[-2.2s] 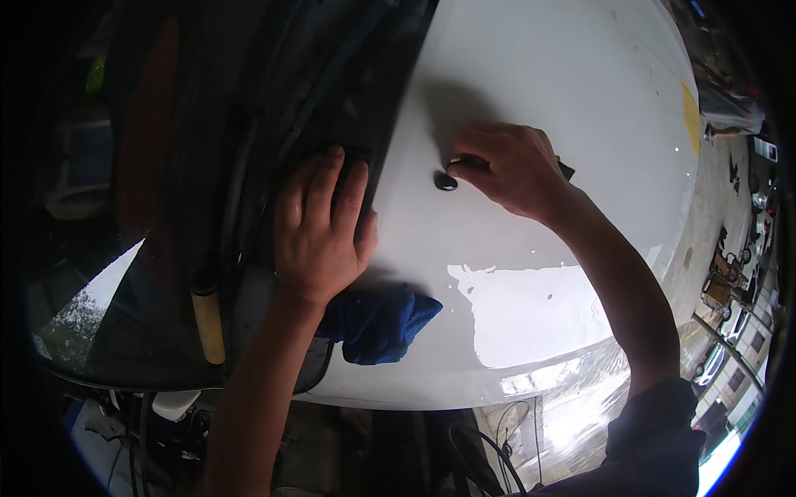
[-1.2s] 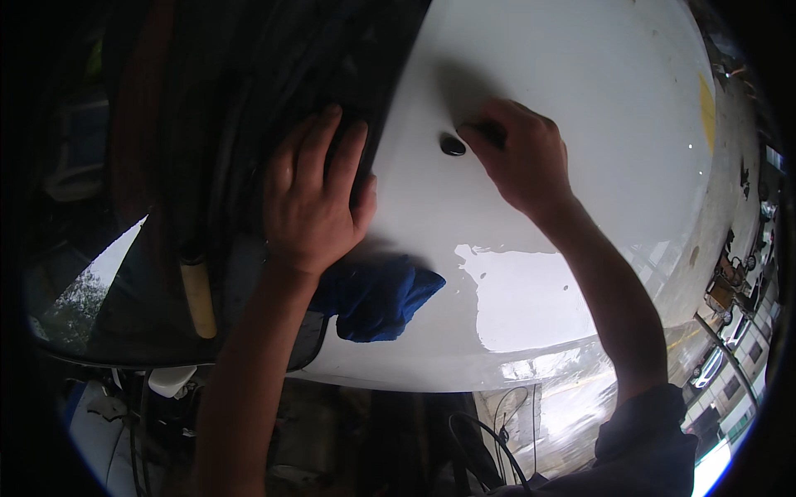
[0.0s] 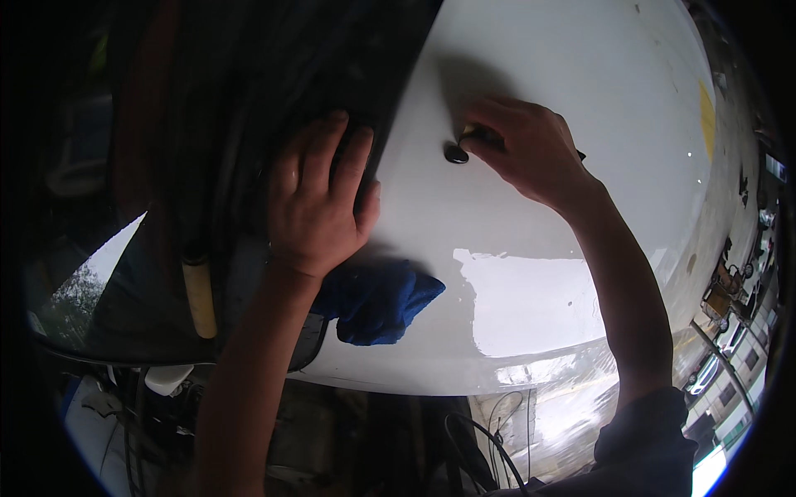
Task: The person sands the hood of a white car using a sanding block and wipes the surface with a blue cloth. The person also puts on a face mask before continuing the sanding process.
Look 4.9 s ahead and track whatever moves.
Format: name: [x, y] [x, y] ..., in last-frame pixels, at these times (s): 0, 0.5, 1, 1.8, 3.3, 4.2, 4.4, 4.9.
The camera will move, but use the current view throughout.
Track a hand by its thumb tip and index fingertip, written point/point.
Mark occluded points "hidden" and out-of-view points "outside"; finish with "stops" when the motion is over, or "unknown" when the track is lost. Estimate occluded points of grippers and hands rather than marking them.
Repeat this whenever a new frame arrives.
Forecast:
yellow and black sandpaper sheet: [488, 137] [495, 152] [497, 174] [498, 160] [484, 192] [485, 195] [486, 197] [472, 205]
right hand: [467, 136]/[474, 129] [473, 149]/[481, 140] [481, 164]/[488, 168] [480, 147]/[489, 151] [476, 181]/[462, 165] [486, 178]/[471, 165] [488, 185]/[470, 168] [476, 195]/[464, 171]

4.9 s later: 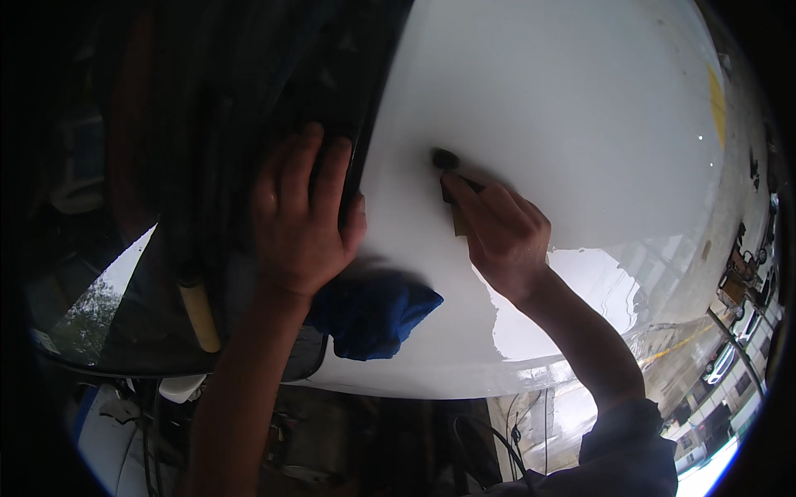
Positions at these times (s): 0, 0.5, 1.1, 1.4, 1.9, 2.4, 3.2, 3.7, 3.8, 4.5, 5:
yellow and black sandpaper sheet: [460, 215] [448, 216] [490, 195] [479, 208] [498, 166] hidden hidden hidden [423, 159] [434, 146] [438, 141]
right hand: [466, 203]/[449, 181] [463, 201]/[441, 180] [490, 180]/[476, 165] [473, 200]/[459, 190] [499, 162]/[487, 154] [439, 221]/[423, 165] [422, 204]/[420, 155] [433, 208]/[422, 166] [430, 163]/[419, 133] [458, 140]/[448, 136] [451, 141]/[451, 138]

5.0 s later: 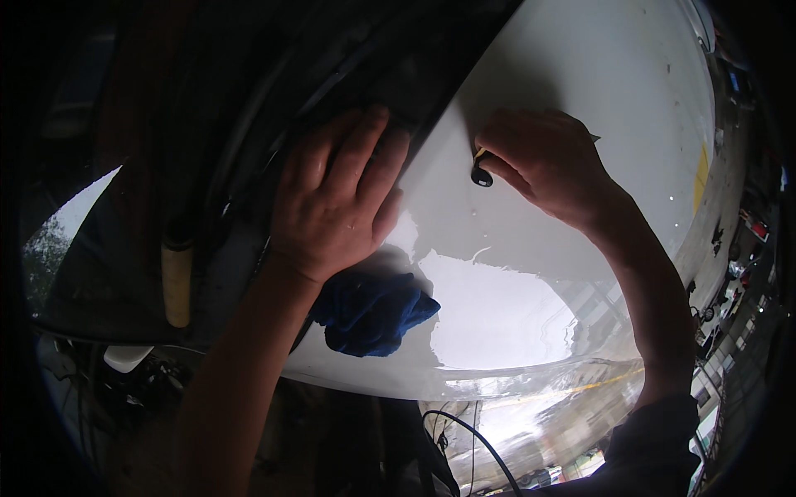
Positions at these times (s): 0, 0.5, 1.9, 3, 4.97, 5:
yellow and black sandpaper sheet: [483, 154] [545, 70] [515, 172] [415, 205] [440, 280] [439, 281]
left hand: [387, 187]/[399, 133] [389, 188]/[400, 132] [381, 188]/[396, 136] [456, 155]/[444, 137] [441, 179]/[434, 185] [440, 178]/[432, 184]
right hand: [493, 158]/[497, 155] [480, 149]/[489, 157] [497, 165]/[501, 163] [504, 288]/[538, 263] [532, 252]/[544, 231] [531, 252]/[544, 231]

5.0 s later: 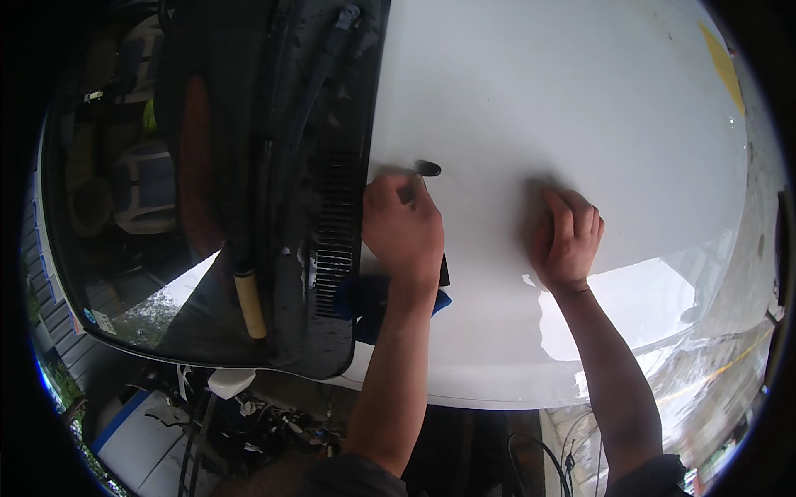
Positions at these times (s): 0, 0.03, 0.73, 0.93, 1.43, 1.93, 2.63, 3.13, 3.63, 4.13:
yellow and black sandpaper sheet: [443, 267] [443, 268] [425, 261] [419, 259] [502, 269] [326, 345] [338, 322] [463, 372] [520, 356] [529, 298]
blue cloth: [372, 306] [372, 306] [372, 306] [372, 306] [372, 306] [384, 313] [415, 246] [421, 296] [421, 296] [424, 276]
left hand: [412, 180]/[407, 187] [411, 180]/[405, 187] [417, 150]/[409, 145] [411, 169]/[403, 173] [477, 192]/[468, 196] [305, 295]/[303, 298] [339, 280]/[335, 281] [473, 329]/[487, 312] [485, 336]/[476, 303] [434, 273]/[416, 259]
right hand: [551, 219]/[548, 191] [551, 219]/[548, 191] [550, 217]/[546, 190] [553, 218]/[549, 189] [554, 219]/[549, 190] [383, 336]/[358, 314] [405, 256]/[399, 240] [487, 355]/[462, 330] [539, 344]/[528, 333] [508, 303]/[500, 274]

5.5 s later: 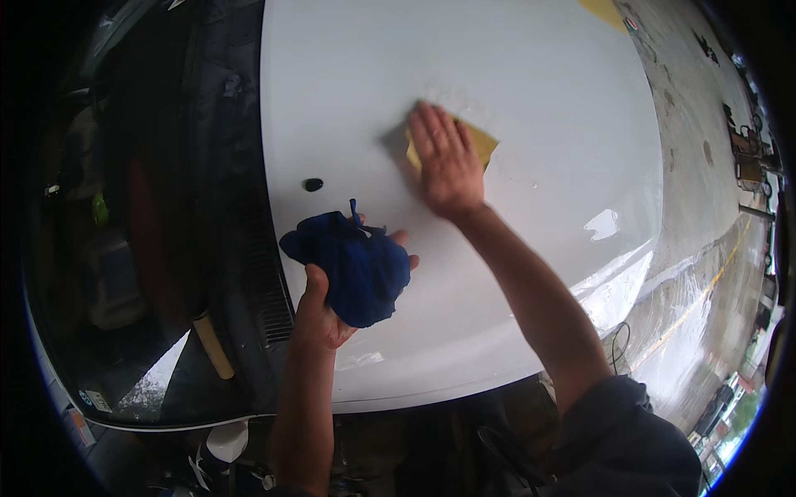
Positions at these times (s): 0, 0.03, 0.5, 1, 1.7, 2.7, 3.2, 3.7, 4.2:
yellow and black sandpaper sheet: [455, 147] [444, 177] [477, 237] [510, 180] [473, 241] [576, 180] [523, 191] [485, 215] [512, 199]
blue cloth: [353, 266] [354, 270] [451, 256] [431, 256] [304, 265] [305, 262] [304, 264] stops
left hand: [312, 271]/[363, 220] [315, 279]/[368, 223] [474, 265]/[469, 234] [455, 256]/[448, 232] [317, 268]/[291, 239] stops
right hand: [400, 180]/[405, 133] [398, 192]/[403, 145] [428, 221]/[428, 185] [470, 182]/[476, 143] [443, 236]/[453, 191] [536, 164]/[566, 148] [478, 185]/[505, 151] [465, 213]/[468, 168] [476, 196]/[483, 156]

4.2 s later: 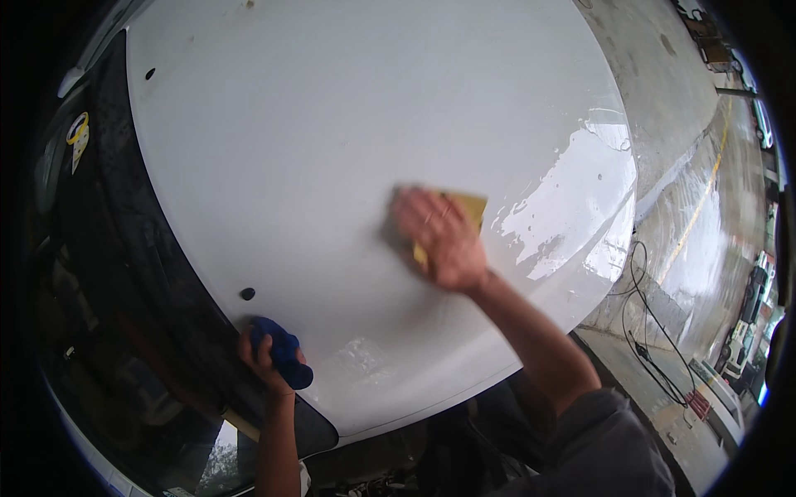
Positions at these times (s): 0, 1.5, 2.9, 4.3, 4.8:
yellow and black sandpaper sheet: [451, 224] [320, 53] [193, 136] [206, 159] [247, 184]
blue cloth: [282, 350] [298, 340] [309, 331] [309, 337] [314, 340]
left hand: [296, 349]/[265, 335] [312, 338]/[284, 327] [313, 333]/[299, 326] [314, 335]/[301, 326] [319, 339]/[304, 329]
right hand: [411, 233]/[405, 189] [280, 108]/[271, 73] [181, 186]/[168, 165] [194, 201]/[178, 172] [235, 218]/[209, 189]

